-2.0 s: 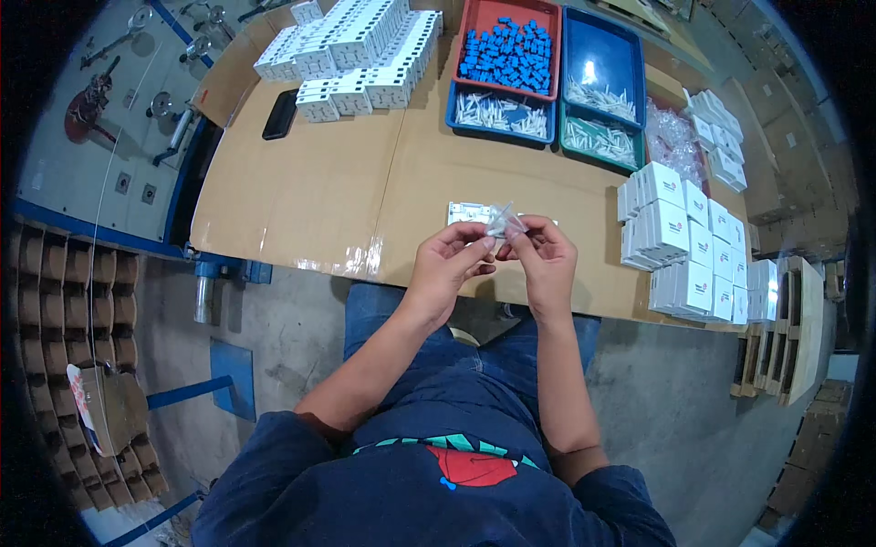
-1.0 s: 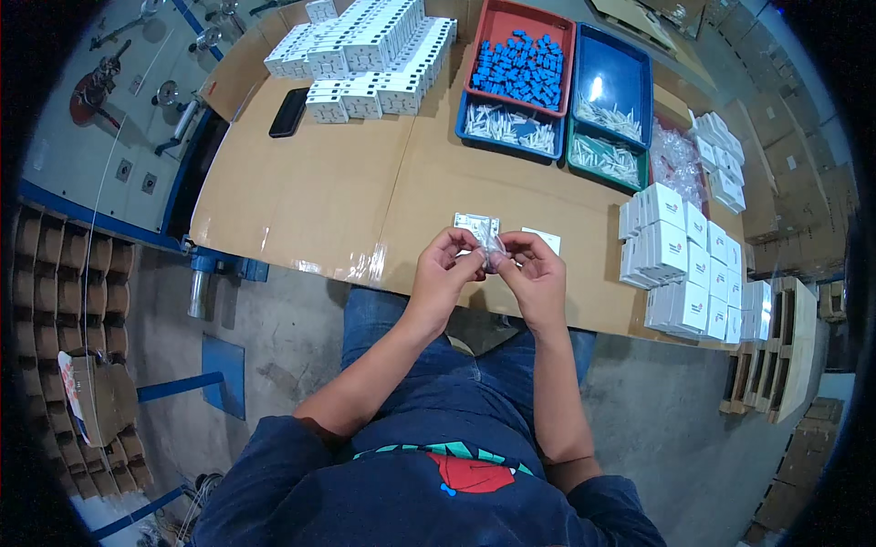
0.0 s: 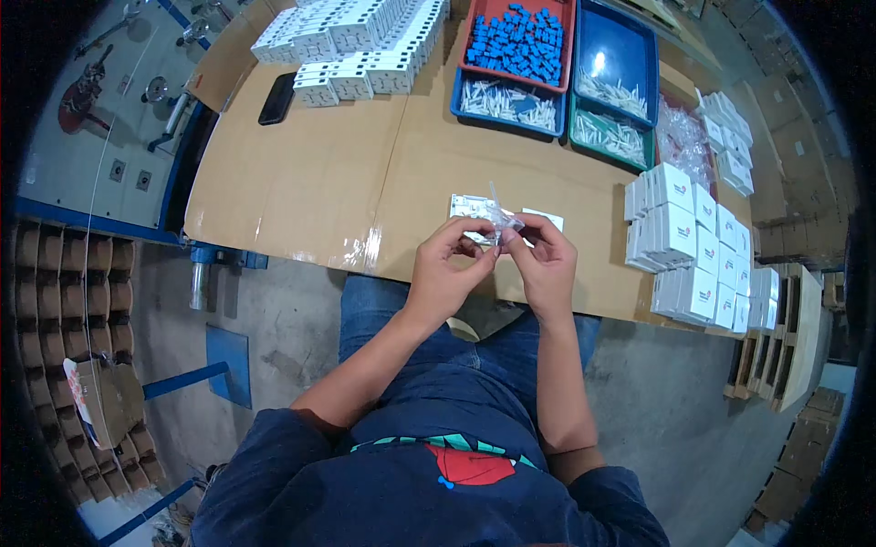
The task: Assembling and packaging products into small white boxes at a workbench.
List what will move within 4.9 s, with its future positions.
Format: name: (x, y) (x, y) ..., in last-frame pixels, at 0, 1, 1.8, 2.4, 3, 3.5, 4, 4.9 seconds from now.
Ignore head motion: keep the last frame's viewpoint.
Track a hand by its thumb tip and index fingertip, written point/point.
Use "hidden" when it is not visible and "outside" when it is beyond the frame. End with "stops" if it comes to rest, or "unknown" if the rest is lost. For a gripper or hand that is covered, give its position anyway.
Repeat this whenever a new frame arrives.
left hand: (494, 249)/(491, 232) (492, 252)/(487, 230) (490, 245)/(484, 231) (480, 239)/(476, 233) (481, 239)/(478, 222) (479, 240)/(475, 219) (488, 248)/(479, 208) (488, 245)/(476, 222)

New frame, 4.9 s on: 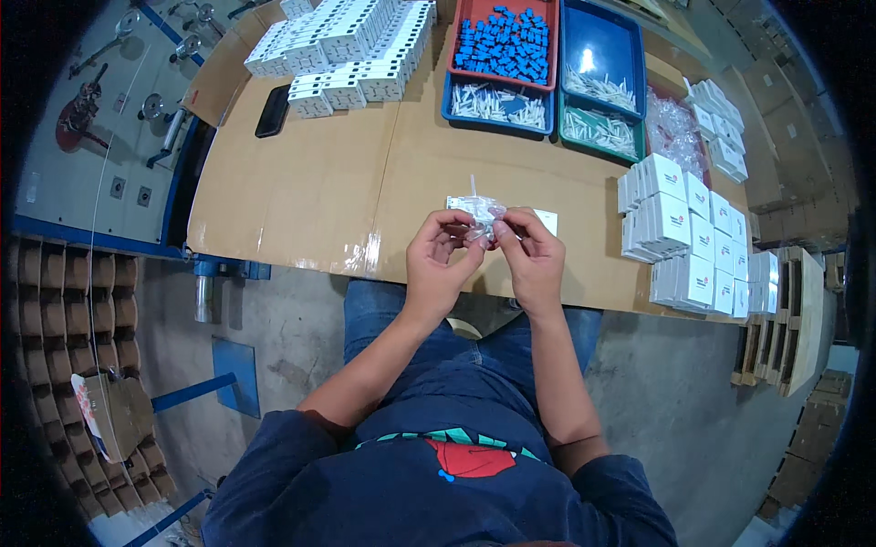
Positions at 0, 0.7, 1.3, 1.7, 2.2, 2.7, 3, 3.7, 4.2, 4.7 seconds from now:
left hand: (482, 240)/(470, 220) (475, 238)/(474, 227) (482, 243)/(480, 223) (486, 244)/(482, 225) (470, 224)/(465, 202) (477, 227)/(474, 211) (470, 224)/(466, 208) (467, 223)/(469, 215) (473, 224)/(478, 210) (478, 222)/(479, 205)
right hand: (496, 230)/(494, 216) (493, 234)/(493, 220) (497, 227)/(496, 217) (500, 229)/(499, 216) (492, 241)/(494, 226) (490, 246)/(494, 231) (487, 248)/(489, 224) (494, 240)/(497, 220) stops

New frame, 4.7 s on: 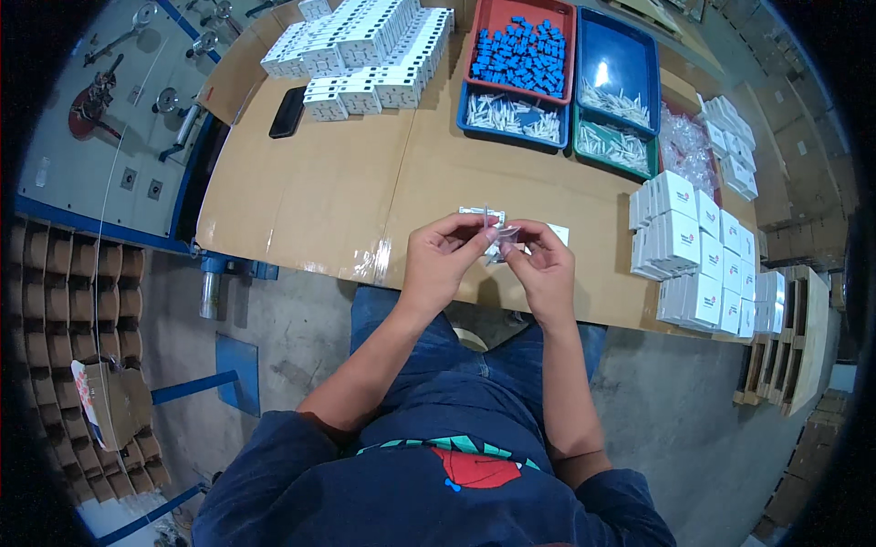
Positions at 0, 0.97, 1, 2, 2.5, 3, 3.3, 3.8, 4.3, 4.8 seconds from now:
small clear plastic bag of screws and plugs: (501, 239) (496, 243) (497, 245) (490, 288) (481, 300) (487, 299) (492, 290) (513, 230) (534, 205) (534, 206)
left hand: (489, 234)/(491, 217) (489, 245)/(490, 226) (490, 246)/(492, 229) (491, 272)/(494, 251) (482, 280)/(483, 262) (495, 280)/(495, 259) (496, 265)/(498, 244) (515, 193)/(516, 174) (522, 194)/(526, 186) (521, 201)/(523, 195)
right hand: (502, 248)/(506, 223) (506, 250)/(506, 219) (506, 253)/(506, 219) (508, 284)/(507, 264) (504, 303)/(504, 288) (504, 307)/(511, 296) (513, 300)/(514, 289) (534, 237)/(534, 226) (551, 203)/(557, 191) (556, 212)/(557, 195)

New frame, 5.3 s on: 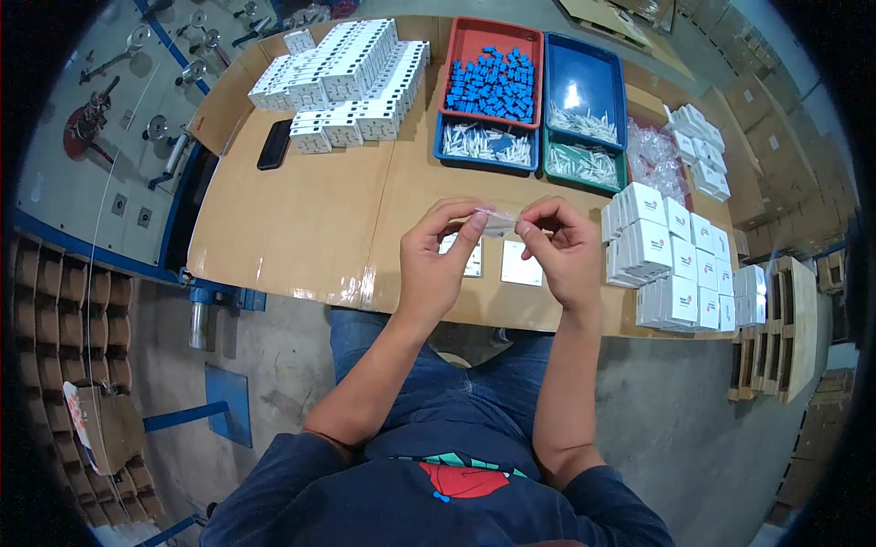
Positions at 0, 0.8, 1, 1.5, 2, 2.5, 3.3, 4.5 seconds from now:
small clear plastic bag of screws and plugs: (497, 224) (487, 226) (484, 231) (487, 231) (487, 237) (478, 238) (489, 223) (476, 235)
left hand: (479, 219)/(483, 208) (473, 219)/(477, 209) (472, 220)/(475, 211) (476, 221)/(479, 214) (484, 227)/(481, 219) (473, 221)/(475, 218) (482, 233)/(482, 223) (456, 229)/(470, 224)
right hand: (517, 225)/(520, 221) (505, 225)/(509, 220) (498, 228)/(501, 221) (498, 225)/(502, 220) (493, 227)/(497, 223) (492, 235)/(486, 227) (507, 225)/(500, 206) (494, 236)/(490, 231)

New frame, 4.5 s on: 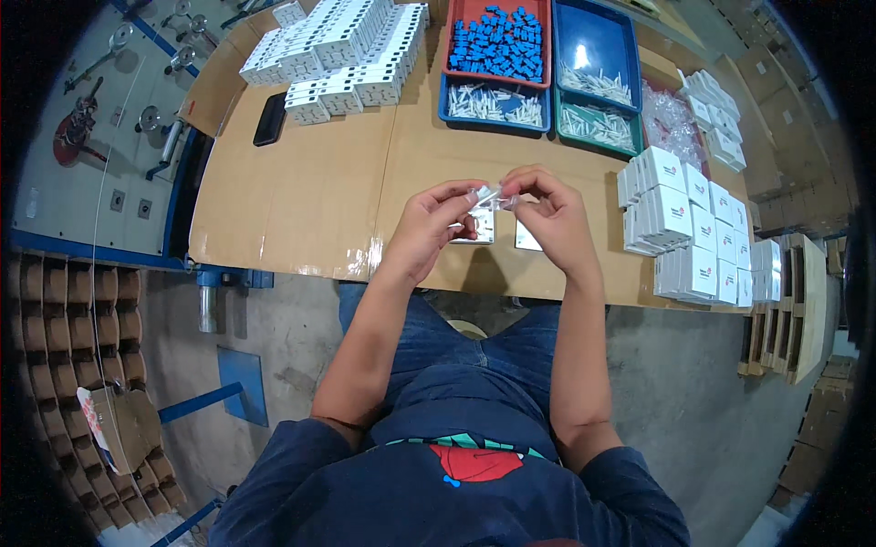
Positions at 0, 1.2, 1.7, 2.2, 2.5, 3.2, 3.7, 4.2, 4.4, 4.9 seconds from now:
small clear plastic bag of screws and plugs: (490, 200) (474, 220) stops
left hand: (468, 194)/(483, 189) (462, 230)/(467, 224) (462, 230)/(469, 224) (460, 230)/(465, 223) (473, 238)/(470, 224) (476, 238)/(467, 219) (477, 240)/(459, 202) (479, 245)/(446, 196) stops
right hand: (509, 200)/(506, 196) (487, 229)/(486, 223) (491, 231)/(487, 224) (490, 234)/(487, 229) (491, 234)/(488, 231) (490, 227)/(492, 226) (492, 222)/(495, 221) (512, 199)/(512, 198) (517, 137)/(519, 134) (518, 62)/(521, 56)

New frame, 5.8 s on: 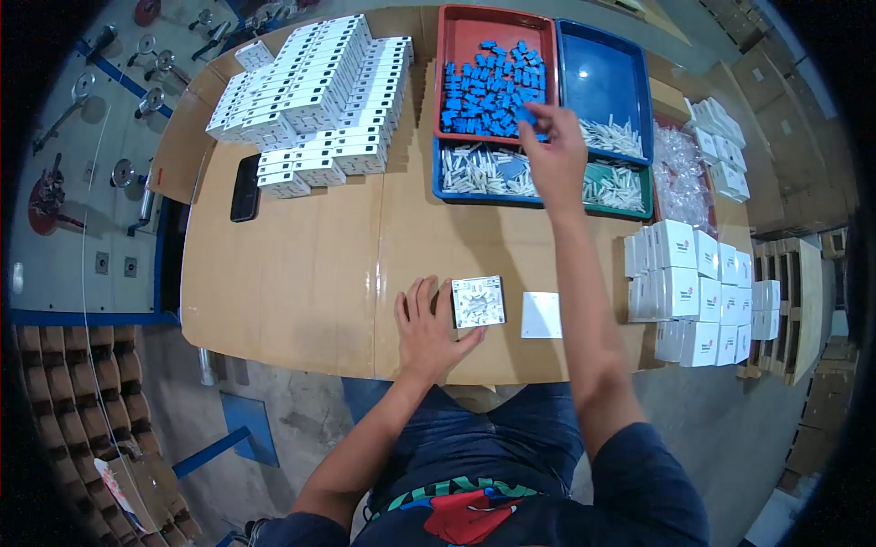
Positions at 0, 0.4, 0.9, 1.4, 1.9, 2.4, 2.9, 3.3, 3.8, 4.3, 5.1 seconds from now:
small clear plastic bag of screws and plugs: (478, 302) (478, 302) (478, 302) (478, 302) (478, 302) (478, 302) (478, 302) (478, 302) (478, 302) (466, 303) (479, 338)
open white square plastic housing: (478, 301) (478, 301) (478, 301) (478, 301) (478, 301) (478, 301) (478, 301) (478, 301) (478, 301) (464, 300) (477, 336)
small blue plastic connector: (526, 118) (533, 206) (510, 276) (500, 283) (463, 284) (464, 283) (461, 285) (459, 287) (462, 287) (445, 286) (452, 315)
left hand: (479, 329)/(445, 284) (479, 327)/(446, 282) (480, 326)/(450, 277) (480, 330)/(446, 280) (484, 326)/(451, 278) (480, 326)/(453, 279) (474, 327)/(451, 281) (465, 325)/(445, 280) (483, 328)/(452, 279) (470, 325)/(437, 276) (453, 327)/(471, 313)
right hand: (521, 127)/(528, 109) (529, 218)/(536, 194) (515, 283)/(513, 256) (497, 295)/(501, 273) (469, 293)/(465, 273) (469, 292)/(466, 274) (467, 295)/(464, 274) (470, 307)/(464, 282) (541, 308)/(557, 285) (540, 305)/(558, 291) (575, 305)/(553, 286)

